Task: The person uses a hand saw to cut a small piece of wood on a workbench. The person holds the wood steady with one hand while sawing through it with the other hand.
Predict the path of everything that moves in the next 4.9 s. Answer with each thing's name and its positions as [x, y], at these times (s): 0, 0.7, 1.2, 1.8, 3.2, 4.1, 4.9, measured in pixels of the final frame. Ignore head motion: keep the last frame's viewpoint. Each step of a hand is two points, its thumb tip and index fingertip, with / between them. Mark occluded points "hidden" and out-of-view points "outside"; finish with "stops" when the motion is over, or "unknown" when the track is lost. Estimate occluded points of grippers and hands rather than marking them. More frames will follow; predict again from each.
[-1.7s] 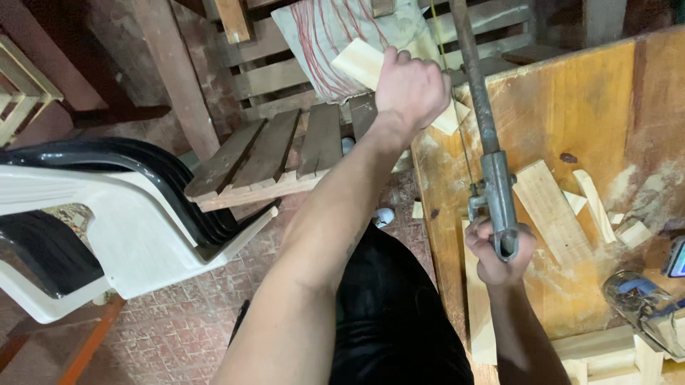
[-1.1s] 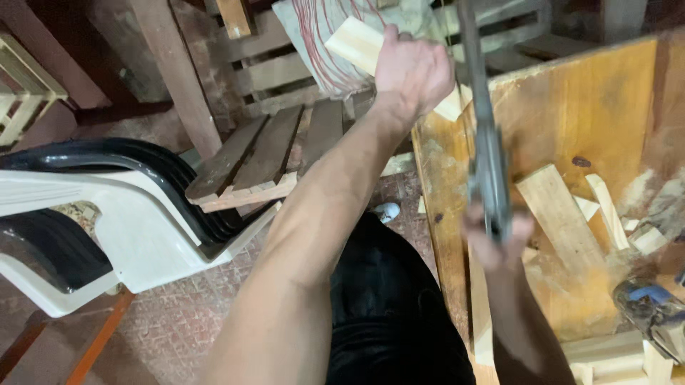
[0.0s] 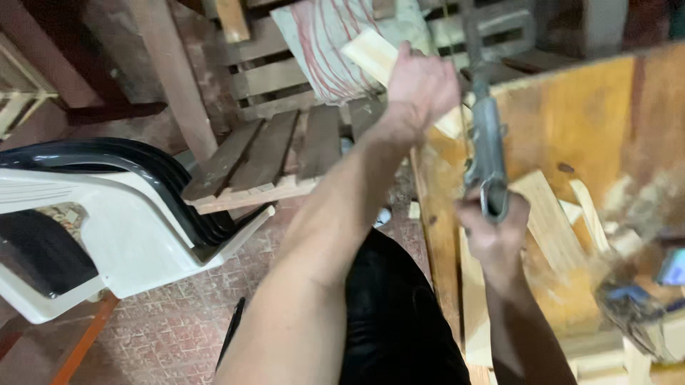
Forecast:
gray metal hacksaw: [481, 83] [470, 65] [468, 66] [459, 49] [480, 136] [480, 55] [451, 60]
short pale wood slat with angled end: [407, 81] [401, 80] [388, 78] [393, 75] [393, 77] [403, 75] [386, 80]
left hand: [444, 79]/[437, 104] [442, 85]/[431, 91] [425, 67]/[421, 88] [434, 70]/[428, 93] [429, 74]/[426, 93] [430, 79]/[418, 60] [390, 54]/[403, 71]
right hand: [459, 205]/[463, 206] [452, 164]/[465, 171] [447, 171]/[459, 181] [449, 160]/[453, 165] [468, 251]/[478, 253] [452, 163]/[453, 169] [437, 166]/[442, 165]

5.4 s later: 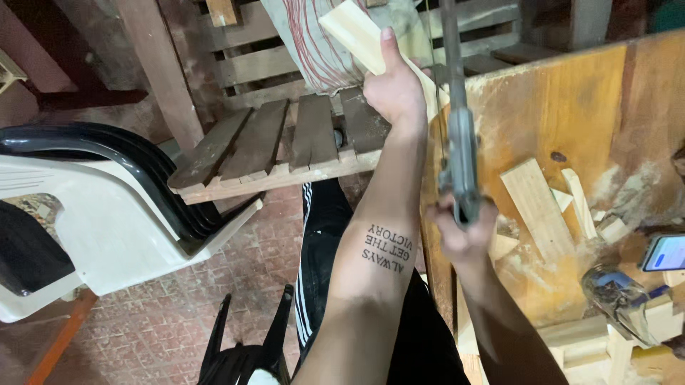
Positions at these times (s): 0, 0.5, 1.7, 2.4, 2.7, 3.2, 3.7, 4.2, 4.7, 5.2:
gray metal hacksaw: [457, 94] [454, 43] [456, 49] [464, 90] [450, 86] [450, 41] [460, 119] [460, 148] [463, 115] [458, 68]
right hand: [436, 202]/[439, 211] [424, 157]/[430, 161] [430, 165]/[435, 172] [438, 211]/[447, 207] [460, 187]/[449, 175] [430, 153]/[436, 157] [451, 228]/[448, 214] [440, 273]/[448, 270] [438, 229]/[445, 230] [430, 186]/[440, 187]

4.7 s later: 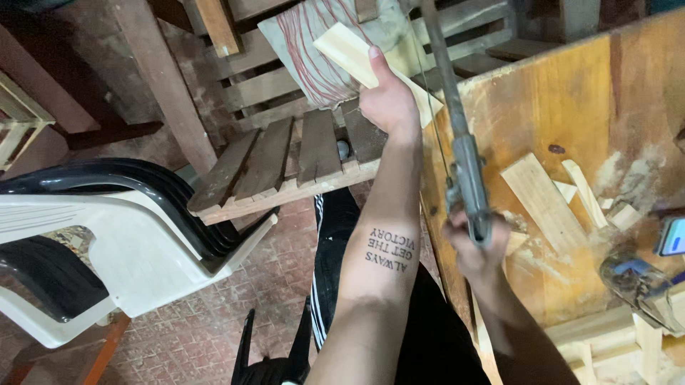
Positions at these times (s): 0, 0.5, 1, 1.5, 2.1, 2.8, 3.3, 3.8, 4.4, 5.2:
gray metal hacksaw: [458, 118] [448, 75] [454, 118] [458, 157] [454, 106] [457, 129] [453, 98] [444, 57] [443, 110] [446, 74]
right hand: [445, 229]/[451, 230] [434, 189]/[443, 188] [438, 215]/[444, 220] [438, 274]/[450, 272] [437, 216]/[447, 214] [444, 233]/[450, 230] [437, 210]/[445, 211] [429, 157]/[432, 160] [429, 216]/[436, 215] [428, 177]/[431, 179]

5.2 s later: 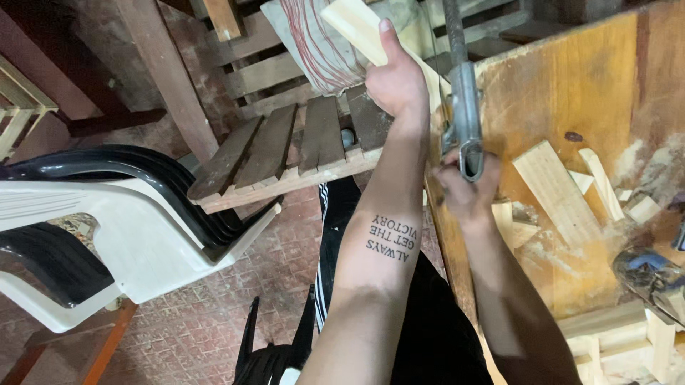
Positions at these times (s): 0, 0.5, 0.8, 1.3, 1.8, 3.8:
gray metal hacksaw: [460, 59] [464, 163] [454, 63] [463, 86] [466, 88] [449, 165]
short pale wood slat with angled end: [385, 51] [386, 57] [385, 54] [389, 54] [394, 49] [405, 54]
left hand: [383, 27]/[402, 64] [385, 27]/[403, 67] [383, 28]/[402, 68] [386, 25]/[403, 64] [393, 16]/[407, 63] [432, 67]/[435, 51]
right hand: [437, 169]/[441, 171] [478, 258]/[458, 253] [434, 174]/[438, 178] [474, 172]/[455, 163] [430, 185]/[432, 183] [387, 255]/[401, 260]

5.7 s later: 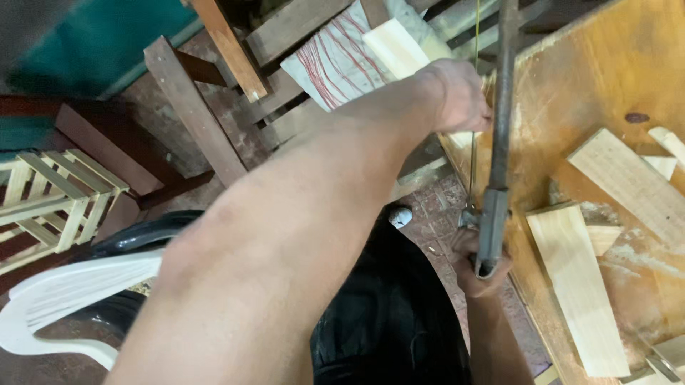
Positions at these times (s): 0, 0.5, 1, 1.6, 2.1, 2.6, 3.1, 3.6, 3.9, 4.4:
gray metal hacksaw: [501, 139] [499, 132] [489, 163] [492, 182] [500, 160] [494, 123] [492, 142] [486, 170] [474, 129] [488, 151]
left hand: [422, 122]/[478, 123] [428, 124]/[480, 128] [423, 128]/[460, 127] [424, 135]/[480, 123] [426, 134]/[493, 118] [435, 129]/[494, 122] [425, 130]/[488, 120] [429, 130]/[477, 126] [434, 127]/[464, 121] [444, 121]/[467, 124]
right hand: [471, 242]/[473, 243] [443, 247]/[449, 255] [448, 277]/[454, 285] [463, 294]/[469, 302] [461, 273]/[465, 274] [453, 245]/[460, 245] [465, 266]/[469, 267] [504, 275]/[471, 253] [441, 259]/[469, 238] [452, 275]/[458, 281]

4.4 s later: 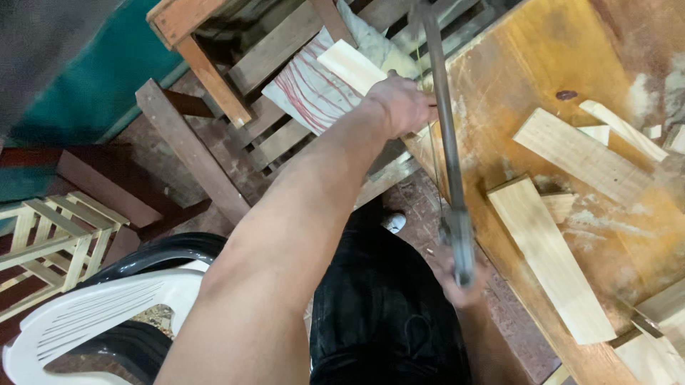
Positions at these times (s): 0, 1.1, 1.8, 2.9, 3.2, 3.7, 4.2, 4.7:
gray metal hacksaw: [448, 144] [452, 163] [452, 137] [415, 79] [405, 57] [389, 63] [387, 48] [375, 49]
short pale wood slat with angled end: [376, 87] [380, 91] [358, 86] [352, 99] stops
left hand: [405, 122]/[427, 122] [401, 123]/[433, 121] [414, 123]/[392, 80] [380, 78]/[374, 101] [381, 78]/[377, 90] [374, 69]/[376, 99] [374, 75]/[378, 100] [380, 80]/[379, 93]
right hand: [432, 262]/[438, 266] [438, 282]/[445, 287] [480, 256]/[494, 260] [464, 180]/[481, 185] [459, 163]/[485, 181] [442, 161]/[471, 167] [439, 144]/[476, 152] [428, 124]/[450, 130]

